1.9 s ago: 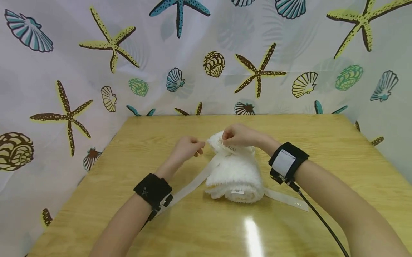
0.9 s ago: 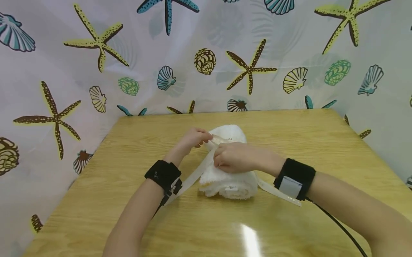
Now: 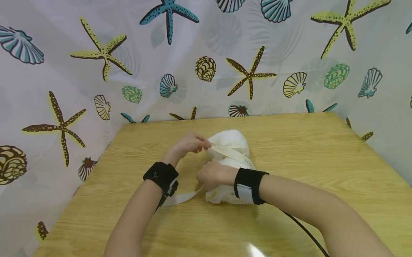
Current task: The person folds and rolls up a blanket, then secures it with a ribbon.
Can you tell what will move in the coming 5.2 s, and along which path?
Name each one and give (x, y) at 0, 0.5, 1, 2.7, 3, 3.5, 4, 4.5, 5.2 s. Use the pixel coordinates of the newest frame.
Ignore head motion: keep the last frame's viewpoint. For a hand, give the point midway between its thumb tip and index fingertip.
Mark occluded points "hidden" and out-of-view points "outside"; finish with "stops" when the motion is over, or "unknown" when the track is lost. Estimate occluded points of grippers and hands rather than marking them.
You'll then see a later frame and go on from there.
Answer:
cream printed ribbon: (227, 153) (228, 154) (234, 155) (239, 154) (237, 153) (232, 152) (233, 154) (232, 155) (227, 156)
right hand: (207, 183) (219, 187) (251, 170) (280, 177) (254, 141) (238, 147) (237, 147) (235, 149) (232, 154)

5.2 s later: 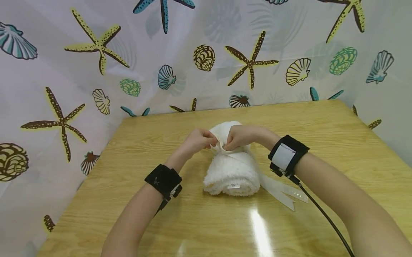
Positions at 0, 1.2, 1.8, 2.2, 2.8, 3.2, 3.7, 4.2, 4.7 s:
cream printed ribbon: (227, 149) (233, 142) (234, 142) (234, 143) (234, 143) (235, 143) (236, 143) stops
left hand: (218, 141) (221, 140) (219, 140) (216, 141) (213, 142) (211, 144) (210, 145) (204, 146) (212, 139)
right hand: (231, 147) (238, 136) (244, 135) (248, 136) (255, 137) (259, 137) (264, 140) (269, 142) (267, 134)

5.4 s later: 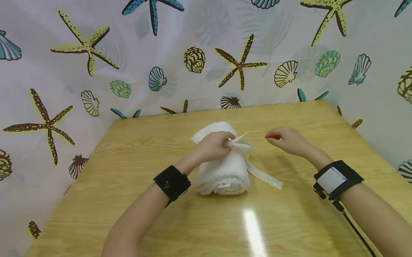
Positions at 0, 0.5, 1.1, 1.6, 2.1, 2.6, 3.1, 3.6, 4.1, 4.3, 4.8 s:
cream printed ribbon: (236, 145) (224, 146) (219, 148) (223, 146) (224, 147) (224, 146) (212, 145) (211, 144) (216, 145) (218, 144) (210, 150)
left hand: (231, 144) (206, 164) (183, 180) (192, 143) (205, 142) (203, 142) (189, 146) (185, 146) (200, 152) (206, 153) (193, 176)
right hand: (263, 139) (228, 145) (223, 147) (241, 134) (239, 141) (241, 141) (238, 143) (236, 141) (240, 138) (226, 141) (212, 147)

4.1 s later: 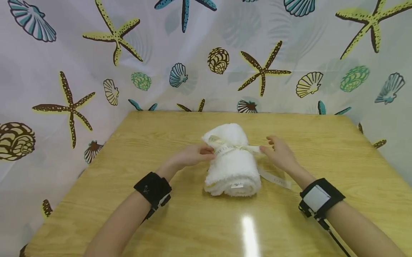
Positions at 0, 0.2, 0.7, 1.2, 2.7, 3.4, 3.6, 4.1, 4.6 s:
left hand: (216, 153) (223, 154) (209, 177) (218, 151) (222, 141) (215, 145) (216, 146) (213, 146) (207, 149)
right hand: (258, 143) (244, 145) (229, 150) (255, 149) (264, 149) (253, 145) (256, 143) (250, 146) (253, 150)

